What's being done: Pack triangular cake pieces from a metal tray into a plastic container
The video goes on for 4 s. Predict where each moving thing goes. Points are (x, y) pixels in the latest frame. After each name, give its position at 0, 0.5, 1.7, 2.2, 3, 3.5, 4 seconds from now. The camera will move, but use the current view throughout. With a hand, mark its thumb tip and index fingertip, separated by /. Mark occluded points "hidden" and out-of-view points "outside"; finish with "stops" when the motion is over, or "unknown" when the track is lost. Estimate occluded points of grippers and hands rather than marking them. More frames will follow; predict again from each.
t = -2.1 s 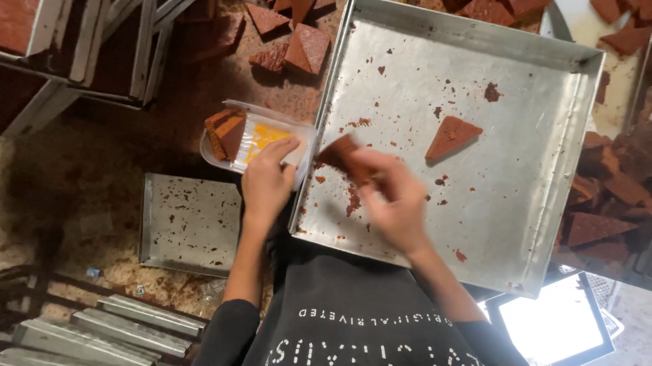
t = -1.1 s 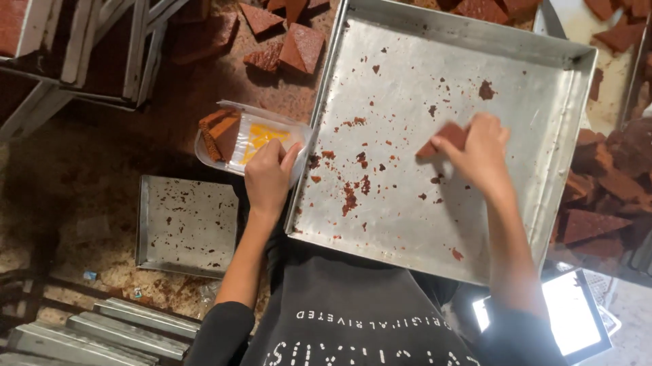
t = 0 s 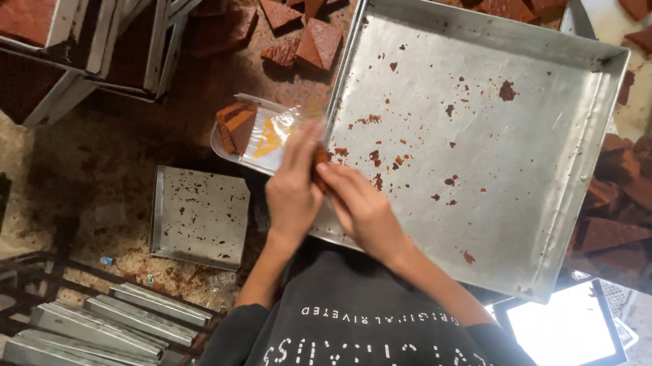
large empty metal tray: (467, 142) (462, 140) (440, 122) (139, 258) (130, 262) (177, 236) (182, 252)
left hand: (313, 169)/(321, 128) (312, 192)/(290, 188) (246, 226)/(264, 162) (110, 299)/(102, 274) (154, 319)/(133, 324) (169, 288)/(153, 300) (222, 186)/(218, 187)
right hand: (324, 190)/(314, 169) (549, 141)/(648, 106) (518, 276)/(511, 262) (318, 261)/(287, 197) (404, 158)/(406, 137) (521, 180)/(525, 162) (513, 228)/(545, 245)

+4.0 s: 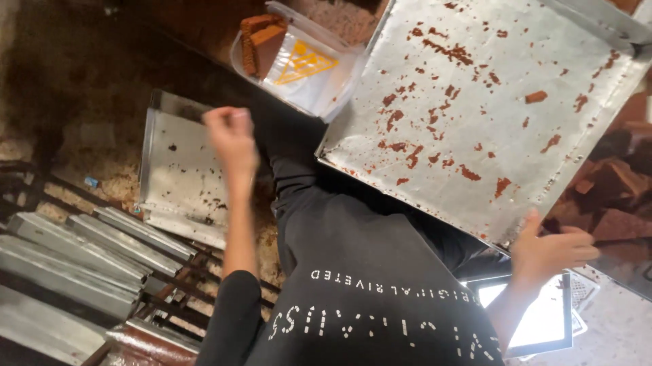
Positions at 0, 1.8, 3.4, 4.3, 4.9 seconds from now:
crumb-covered metal tray: (484, 107) (137, 207) hidden (176, 162) (176, 162)
metal tray of sliced cake: hidden hidden (468, 127) (477, 96) (494, 78)
left hand: (240, 114)/(234, 114) (153, 296)/(163, 293) (285, 136)/(309, 116) (331, 118)/(325, 121) (259, 75)/(256, 68)
right hand: (534, 211)/(564, 232) outside (594, 339)/(601, 313) (526, 228)/(533, 229) (340, 169)/(324, 141)

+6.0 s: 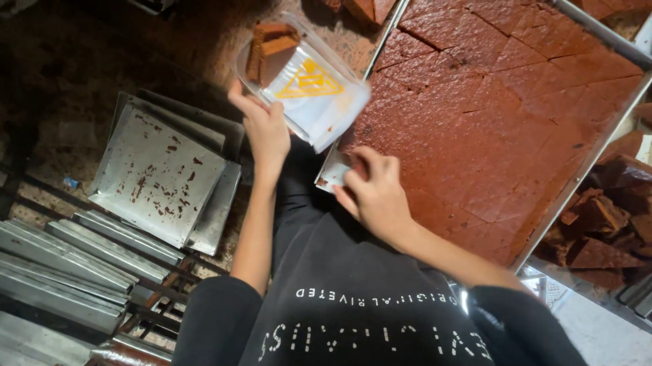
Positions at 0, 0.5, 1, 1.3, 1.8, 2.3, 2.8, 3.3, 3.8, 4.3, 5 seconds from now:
triangular cake piece: hidden (460, 135) (468, 148) (468, 148) (476, 138) (476, 132) (441, 129) (458, 150) hidden hidden hidden
triangular cake piece: hidden (493, 116) (504, 95) (504, 95) (504, 95) (504, 95) (504, 95) (504, 95) (508, 90) (431, 120) (367, 138)
clear plastic wrapper: hidden hidden hidden hidden hidden hidden (321, 77) (439, 165) hidden hidden hidden
clear plastic wrapper: hidden hidden hidden hidden hidden hidden hidden hidden hidden (319, 81) (366, 73)
left hand: (275, 105)/(238, 79) (225, 149)/(210, 117) (258, 119)/(230, 89) (350, 112)/(332, 115) (334, 87)/(318, 105) (339, 94)/(324, 109) (333, 117)/(358, 85) (429, 191)/(460, 179) (359, 108)/(324, 120) (344, 99)/(324, 115) (362, 130)/(389, 97)
right hand: (336, 185)/(351, 179) (439, 186)/(451, 173) (279, 182)/(275, 192) (457, 152)/(501, 122) (456, 148)/(498, 125) (449, 143)/(475, 121) (422, 147)/(447, 126) (460, 134)/(458, 113) (479, 98)/(509, 88) (429, 131)/(459, 108) (373, 146)/(382, 119)

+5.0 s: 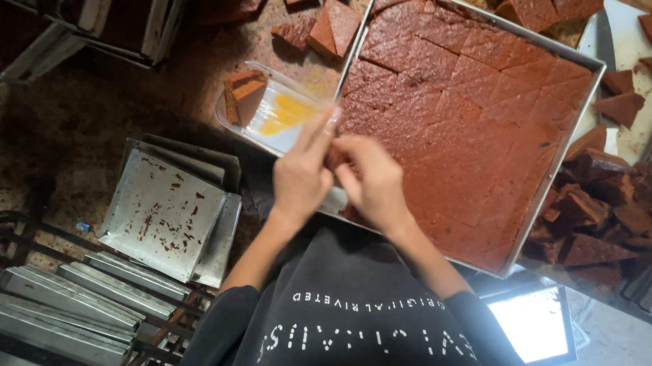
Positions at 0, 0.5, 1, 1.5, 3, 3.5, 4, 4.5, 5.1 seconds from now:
triangular cake piece: hidden hidden hidden hidden (370, 173) (375, 161) (345, 136) (382, 150) hidden
clear plastic wrapper: hidden hidden hidden hidden hidden hidden (297, 105) (374, 98) hidden
left hand: (326, 150)/(342, 119) (325, 128)/(316, 118) (319, 128)/(312, 128) (298, 131)/(292, 128) (327, 129)/(313, 118) (301, 135)/(292, 121) (313, 150)/(326, 113) (373, 168)/(402, 136) (324, 129)/(317, 132)
right hand: (340, 164)/(342, 139) (393, 131)/(407, 114) (322, 161)/(323, 157) (322, 165)/(323, 159) (426, 123)/(458, 89) (375, 161)/(393, 131) (339, 166)/(347, 137) (386, 166)/(394, 146) (365, 137)/(372, 92)

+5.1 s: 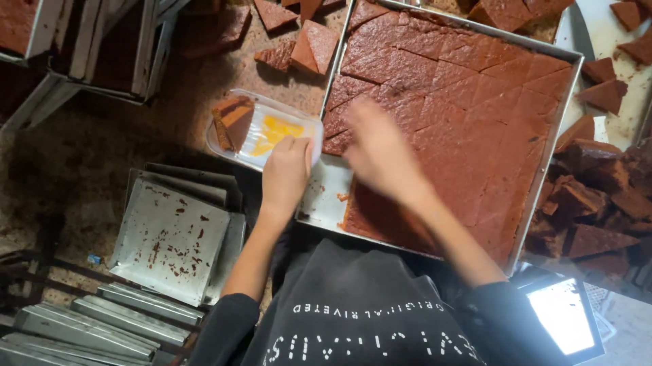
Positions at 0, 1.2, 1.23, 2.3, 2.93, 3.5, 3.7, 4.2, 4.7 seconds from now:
triangular cake piece: hidden (452, 150) (457, 150) (428, 184) hidden hidden hidden hidden hidden
triangular cake piece: hidden hidden hidden hidden (430, 166) (439, 161) (346, 148) (353, 144) hidden
clear plastic wrapper: hidden (281, 135) (281, 135) (433, 181) hidden hidden hidden hidden hidden
clear plastic wrapper: hidden hidden hidden hidden hidden hidden (278, 131) (365, 157) hidden
left hand: (314, 146)/(307, 148) (296, 137)/(288, 144) (297, 141)/(288, 142) (434, 229)/(460, 218) (313, 135)/(287, 155) (286, 150)/(280, 137) (290, 159)/(303, 132) (375, 193)/(393, 179) (314, 142)/(290, 164)
right hand: (354, 149)/(356, 107) (440, 156)/(452, 162) (444, 156)/(463, 161) (440, 168)/(451, 151) (415, 173)/(439, 164) (425, 163)/(446, 152) (352, 165)/(369, 145) (383, 134)/(378, 116) (342, 108)/(335, 81)

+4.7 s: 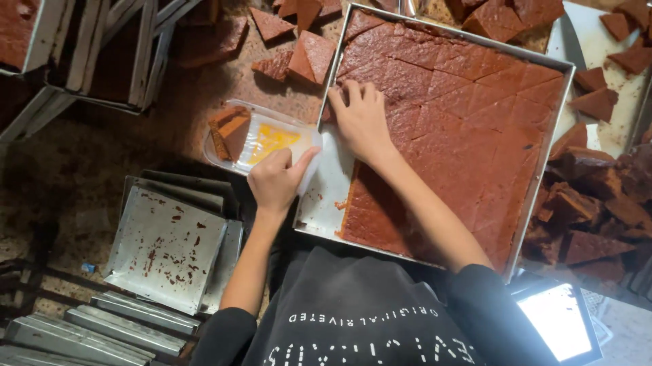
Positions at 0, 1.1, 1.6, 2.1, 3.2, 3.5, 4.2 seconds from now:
triangular cake piece: hidden (388, 178) (378, 163) hidden hidden hidden hidden
triangular cake piece: hidden (422, 129) (422, 129) (416, 123) (366, 159) (319, 165) (346, 170)
clear plastic wrapper: hidden (278, 142) (387, 163) hidden hidden hidden hidden
clear plastic wrapper: hidden hidden hidden hidden (278, 139) (277, 145) (340, 157)
left hand: (311, 149)/(287, 171) (308, 168)/(322, 142) (384, 213)/(409, 198) (309, 153)/(300, 157) (283, 162)/(291, 152) (301, 173)/(309, 139) (352, 193)/(379, 160)
right hand: (339, 115)/(331, 88) (388, 197)/(424, 173) (389, 168)/(404, 152) (410, 134)/(423, 97) (380, 173)/(391, 154) (324, 189)/(327, 167) (369, 196)/(370, 185)

